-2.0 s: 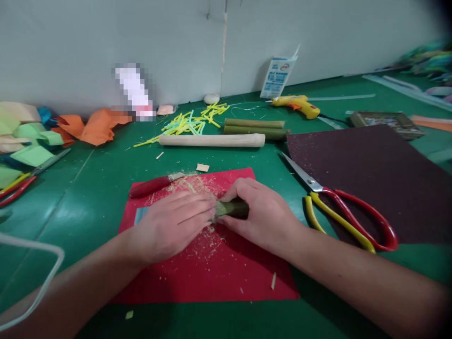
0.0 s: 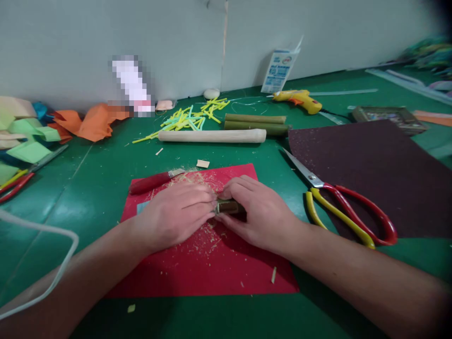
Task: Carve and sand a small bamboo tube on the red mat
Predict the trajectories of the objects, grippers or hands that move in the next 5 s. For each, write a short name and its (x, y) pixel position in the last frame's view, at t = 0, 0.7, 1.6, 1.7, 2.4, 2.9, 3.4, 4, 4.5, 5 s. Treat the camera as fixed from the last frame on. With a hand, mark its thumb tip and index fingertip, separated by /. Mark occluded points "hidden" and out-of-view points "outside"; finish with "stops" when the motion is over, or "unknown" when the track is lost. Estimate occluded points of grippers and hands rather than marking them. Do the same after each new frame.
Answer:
blue-gray sandpaper strip: (143, 208) (137, 214) (141, 211) (128, 216) (136, 212) (140, 209) (125, 219) (124, 217) (131, 213) (132, 213)
left hand: (203, 218)/(212, 212) (201, 217)/(210, 213) (200, 217)/(206, 215) (197, 218)/(206, 215) (193, 218)/(203, 212) (202, 217)/(209, 211) (203, 213)/(211, 206) (198, 215)/(207, 208) (201, 213)/(209, 207) (202, 214)/(210, 208)

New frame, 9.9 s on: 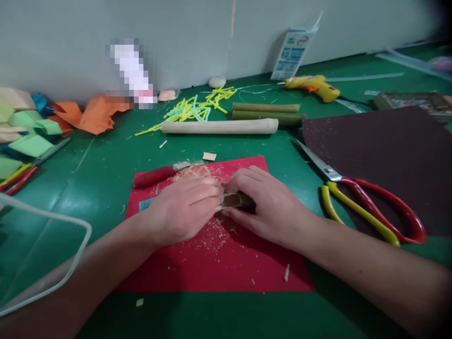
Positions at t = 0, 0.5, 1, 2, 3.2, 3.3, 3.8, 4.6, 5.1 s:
short green bamboo tube with a notch: (234, 201) (228, 203) (234, 204) (231, 204) (230, 201) (228, 200) (226, 199) (227, 197) (222, 196)
blue-gray sandpaper strip: (145, 205) (127, 214) (145, 206) (136, 211) (132, 212) (129, 211) (124, 210) (132, 210) (121, 214)
left hand: (207, 214)/(217, 207) (204, 211)/(213, 205) (208, 214)/(217, 206) (202, 211)/(212, 205) (200, 214)/(213, 207) (199, 214)/(212, 207) (189, 215)/(202, 208) (198, 211)/(208, 202) (198, 211)/(207, 204)
right hand: (228, 207)/(231, 200) (225, 209)/(230, 201) (226, 209)/(230, 201) (226, 208)/(230, 201) (226, 206)/(229, 200) (226, 206)/(229, 200) (226, 207)/(224, 197) stops

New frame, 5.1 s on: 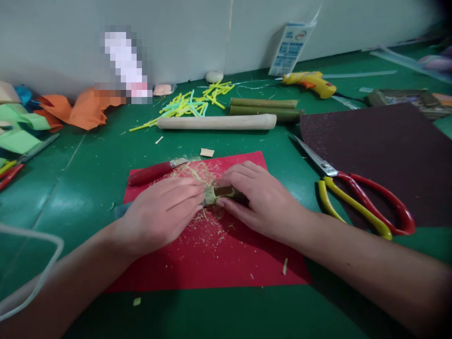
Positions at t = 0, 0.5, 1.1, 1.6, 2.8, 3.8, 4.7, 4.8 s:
blue-gray sandpaper strip: (121, 210) (131, 210) (135, 206) (122, 212) hidden hidden (124, 214) (120, 213)
left hand: (200, 207)/(209, 200) (197, 211)/(208, 204) (201, 211)/(211, 203) (195, 210)/(206, 202) (183, 211)/(192, 204) (188, 210)/(197, 200) (194, 210)/(205, 202) (194, 206)/(204, 198)

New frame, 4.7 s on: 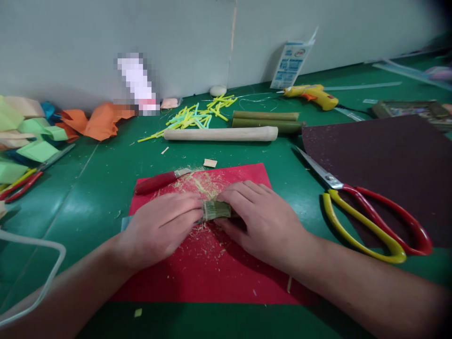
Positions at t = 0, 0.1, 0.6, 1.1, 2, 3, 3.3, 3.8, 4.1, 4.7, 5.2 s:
blue-gray sandpaper strip: (126, 223) (123, 222) (127, 217) (125, 219) (128, 218) (129, 220) (135, 219) (138, 222) (139, 224) (190, 216) (138, 215)
left hand: (193, 220)/(205, 212) (194, 216)/(204, 208) (194, 218)/(204, 213) (195, 218)/(205, 212) (195, 220)/(206, 215) (195, 225)/(206, 218) (205, 226)/(215, 216) (210, 217)/(214, 209) (211, 220)/(215, 209) (212, 215)/(214, 206) (208, 227)/(217, 217)

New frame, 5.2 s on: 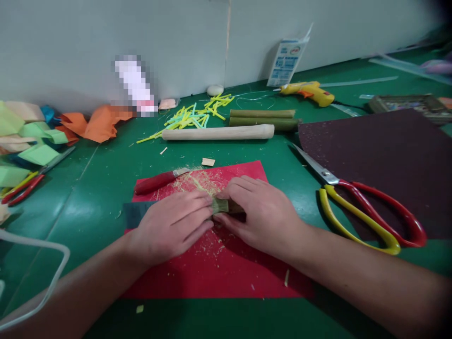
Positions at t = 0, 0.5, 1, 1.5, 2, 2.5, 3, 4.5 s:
short green bamboo tube with a notch: (225, 205) (225, 207) (226, 205) (220, 212) (223, 215) (220, 216) (232, 191) (257, 233)
blue-gray sandpaper strip: (137, 214) (137, 218) (135, 220) (174, 208) (191, 218) (187, 214) (159, 198) (203, 215)
left hand: (206, 225)/(215, 214) (208, 225)/(216, 214) (208, 229)/(217, 219) (198, 203)/(201, 195) (211, 217)/(215, 210) (207, 210)/(211, 204) (184, 193)/(190, 178) (224, 217)/(219, 207)
right hand: (218, 212)/(222, 204) (220, 213)/(222, 205) (220, 213)/(222, 203) (218, 218)/(221, 208) (221, 221)/(220, 209) (219, 221)/(221, 210) (224, 200)/(228, 190) (232, 191)/(219, 202)

